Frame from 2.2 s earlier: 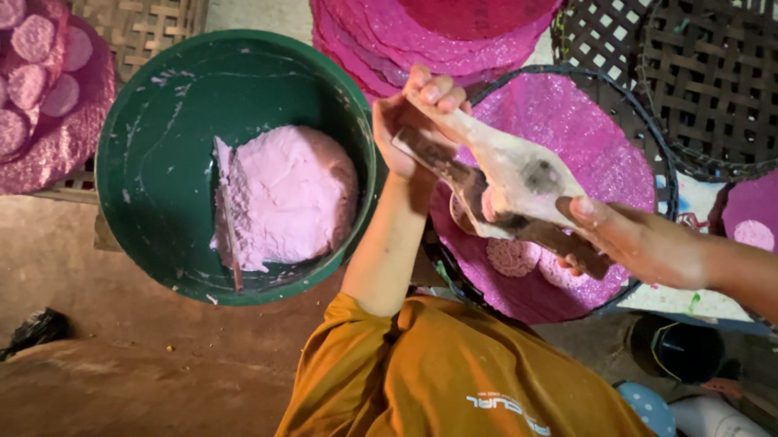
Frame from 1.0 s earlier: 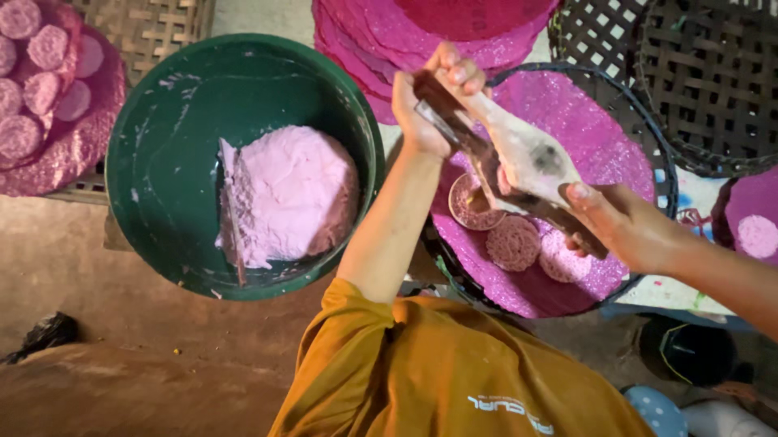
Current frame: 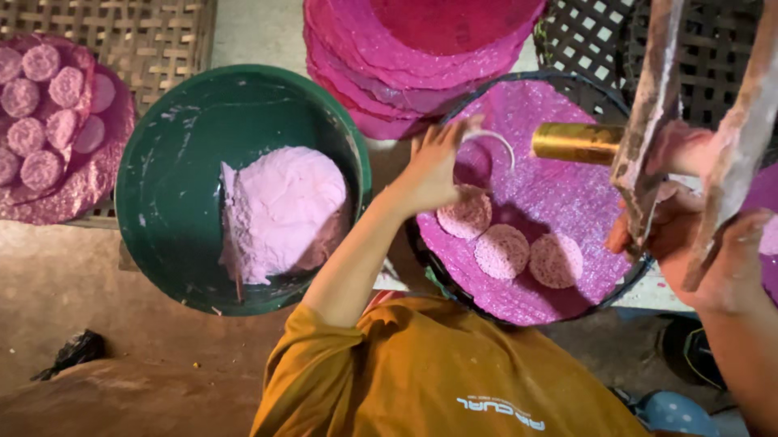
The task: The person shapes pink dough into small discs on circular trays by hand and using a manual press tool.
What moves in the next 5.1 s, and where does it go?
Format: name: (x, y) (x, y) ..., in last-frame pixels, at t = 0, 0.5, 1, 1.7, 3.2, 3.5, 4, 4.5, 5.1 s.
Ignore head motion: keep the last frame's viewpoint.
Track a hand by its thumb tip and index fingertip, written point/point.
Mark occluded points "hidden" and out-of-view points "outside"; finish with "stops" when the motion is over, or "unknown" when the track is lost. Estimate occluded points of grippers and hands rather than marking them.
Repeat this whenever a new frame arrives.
wooden dough press with brass nozzle: (681, 152) (519, 154) (482, 127) (484, 121) (630, 78) (715, 123) outside (539, 413) (288, 310)
pale ring mold: (484, 159) (460, 150) (460, 150) (460, 150) (475, 145) (477, 146) (510, 93) stops
left hand: (470, 202)/(478, 121) (392, 52)/(460, 44) (377, 60)/(400, 74) (388, 44)/(407, 62) (487, 167)/(463, 98) (492, 174)/(463, 96) (552, 141)/(547, 29) (529, 400)/(565, 371) (238, 318)/(260, 292)
right hand: (764, 220)/(634, 179) (588, 158)/(562, 207) (521, 130)/(549, 181) (528, 127)/(543, 169) (673, 134)/(606, 154) (740, 200)/(658, 184) (771, 257)/(700, 214) (629, 417)/(619, 357) (411, 331)/(409, 302)

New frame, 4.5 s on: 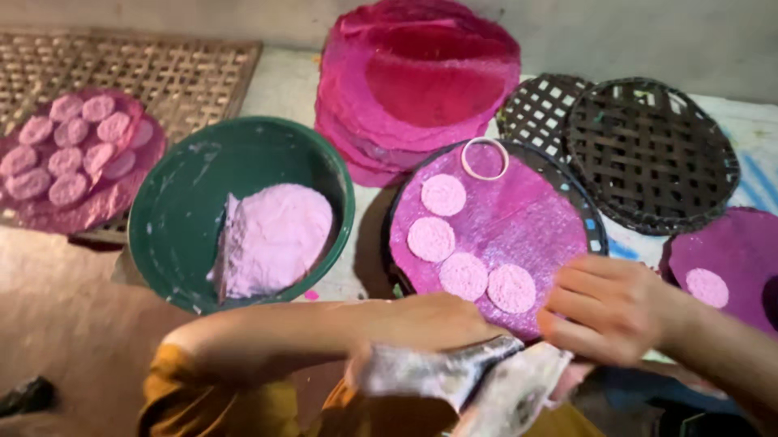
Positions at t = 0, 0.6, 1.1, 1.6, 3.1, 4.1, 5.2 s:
wooden dough press with brass nozzle: (480, 382) (279, 289) (204, 253) (187, 239) (94, 211) (174, 218) (156, 196)
wooden spatula stick: (224, 261) (224, 261) (224, 261) (224, 261) hidden (190, 203) (226, 208)
left hand: (474, 378)/(507, 359) (228, 298)/(252, 281) (204, 306)/(233, 270) (177, 280)/(187, 260) (125, 225)/(85, 192) (186, 225)/(177, 184) (159, 200)/(137, 167)
right hand: (547, 376)/(540, 323) (383, 302)/(385, 280) (248, 189)/(227, 194) (193, 240)/(140, 262) (262, 225)/(252, 214) (182, 201)/(176, 190) (219, 229)/(216, 202)

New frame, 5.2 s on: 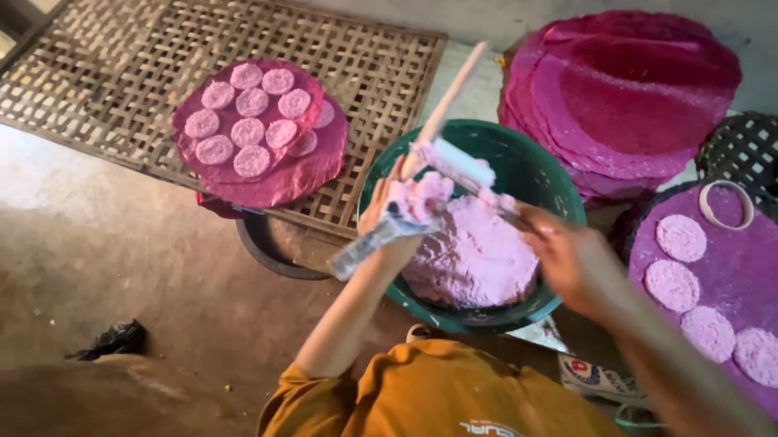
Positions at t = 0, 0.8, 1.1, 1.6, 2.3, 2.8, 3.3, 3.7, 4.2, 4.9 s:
wooden dough press with brass nozzle: (416, 188) (417, 164) (445, 202) (442, 201) (448, 208) (437, 196) (403, 151) (410, 144) (635, 244) outside
wooden spatula stick: (511, 215) (528, 228) (560, 221) (574, 221) (591, 247) (583, 235) (468, 238) (465, 231) (438, 218) (438, 218)
left hand: (420, 192)/(401, 155) (422, 180)/(397, 130) (457, 229)/(451, 179) (452, 227)/(452, 189) (455, 227)/(449, 190) (438, 195)/(442, 160) (419, 176)/(402, 138) (422, 170)/(414, 142) (571, 286)/(584, 252) outside
right hand: (526, 239)/(516, 209) (523, 243)/(514, 226) (501, 235)/(496, 223) (501, 239)/(492, 227) (518, 253)/(509, 239) (507, 222)/(500, 206) (487, 254)/(483, 228) (483, 247)/(478, 223) (746, 229)/(673, 174) outside

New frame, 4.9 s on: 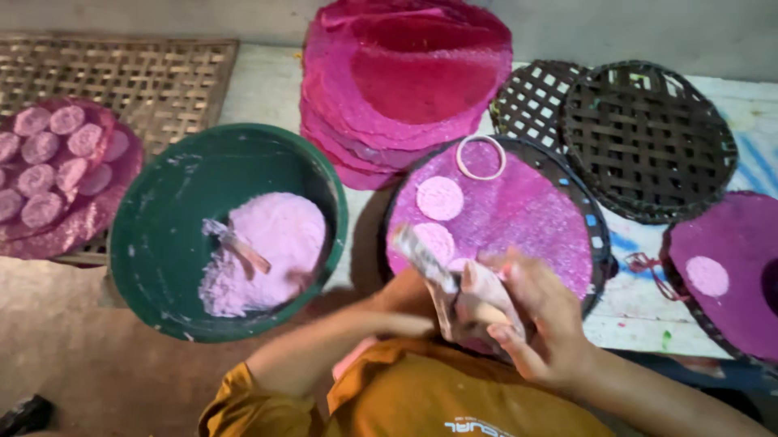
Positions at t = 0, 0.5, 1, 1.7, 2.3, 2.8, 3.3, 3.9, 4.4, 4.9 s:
wooden dough press with brass nozzle: (468, 297) (611, 243) (639, 240) (596, 239) (469, 220) (442, 170) (433, 174) (413, 172) (430, 167) (450, 190)
pale ring mold: (480, 158) (480, 158) (480, 158) (426, 198) (410, 208) stops
round woven tray with magenta liner: (498, 237) (486, 238) (501, 251) (480, 247) stops
left hand: (476, 327)/(490, 306) (437, 153)/(435, 134) (399, 223)/(397, 201) (417, 225)/(420, 217) (368, 155)/(412, 112) (345, 110)/(361, 91) (345, 116)/(362, 111) (324, 101)/(347, 99) (352, 97)/(371, 95) (359, 123)/(408, 134)
right hand: (503, 324)/(516, 257) (599, 342)/(578, 279) (621, 332)/(583, 259) (574, 315)/(547, 255) (537, 237)/(484, 269) (506, 175)/(498, 204) (477, 174)/(478, 203) (456, 182)/(454, 225) (476, 179)/(476, 220) (496, 205)/(489, 233)

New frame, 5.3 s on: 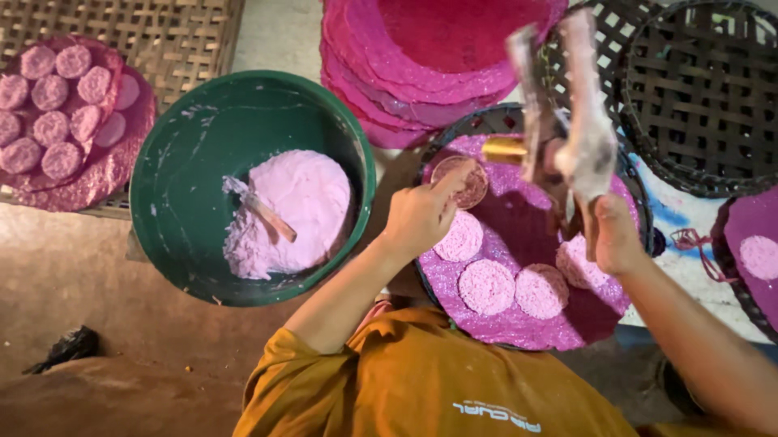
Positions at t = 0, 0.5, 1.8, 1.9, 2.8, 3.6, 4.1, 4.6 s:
wooden dough press with brass nozzle: (565, 152) (667, 230) (707, 278) (703, 271) (547, 202) (544, 205) (569, 190) (597, 184)
pale ring mold: (459, 182) (466, 188) (520, 224) stops
left hand: (449, 203)/(462, 165) (464, 213)/(485, 179) (524, 260)/(539, 173) (523, 255)/(533, 169) (455, 108)/(474, 133) (469, 116)/(482, 136) (488, 96)/(503, 119) (532, 157)/(548, 165)
right hand: (610, 203)/(556, 198) (677, 299)/(615, 240) (707, 347)/(650, 276) (704, 343)/(641, 281) (588, 220)/(602, 269) (591, 224)/(602, 264) (613, 209)/(609, 230) (643, 218)/(637, 249)

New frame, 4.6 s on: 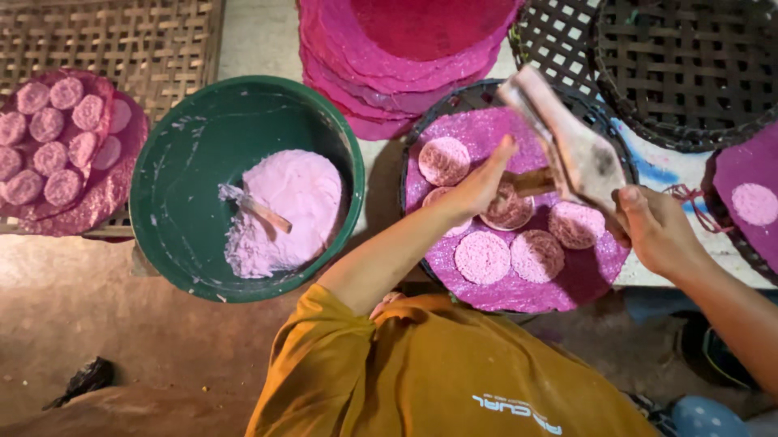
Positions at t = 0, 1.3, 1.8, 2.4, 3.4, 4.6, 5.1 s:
wooden dough press with brass nozzle: (577, 164) (277, 270) (259, 231) (258, 229) (316, 212) (316, 232) (314, 237)
pale ring mold: (506, 204) (506, 204) (506, 204) (506, 204) (506, 204) (525, 149) (527, 142)
left hand: (511, 141)/(529, 150) (233, 300)/(262, 275) (242, 282)/(257, 266) (256, 271)/(261, 254) (321, 252)/(323, 236) (333, 270)/(330, 246) (332, 276)/(328, 252)
right hand: (624, 192)/(623, 225) (349, 202)/(337, 198) (231, 249)/(219, 246) (385, 221)/(374, 206) (495, 211)/(492, 166) (516, 178)/(514, 151) (512, 171)/(523, 156)

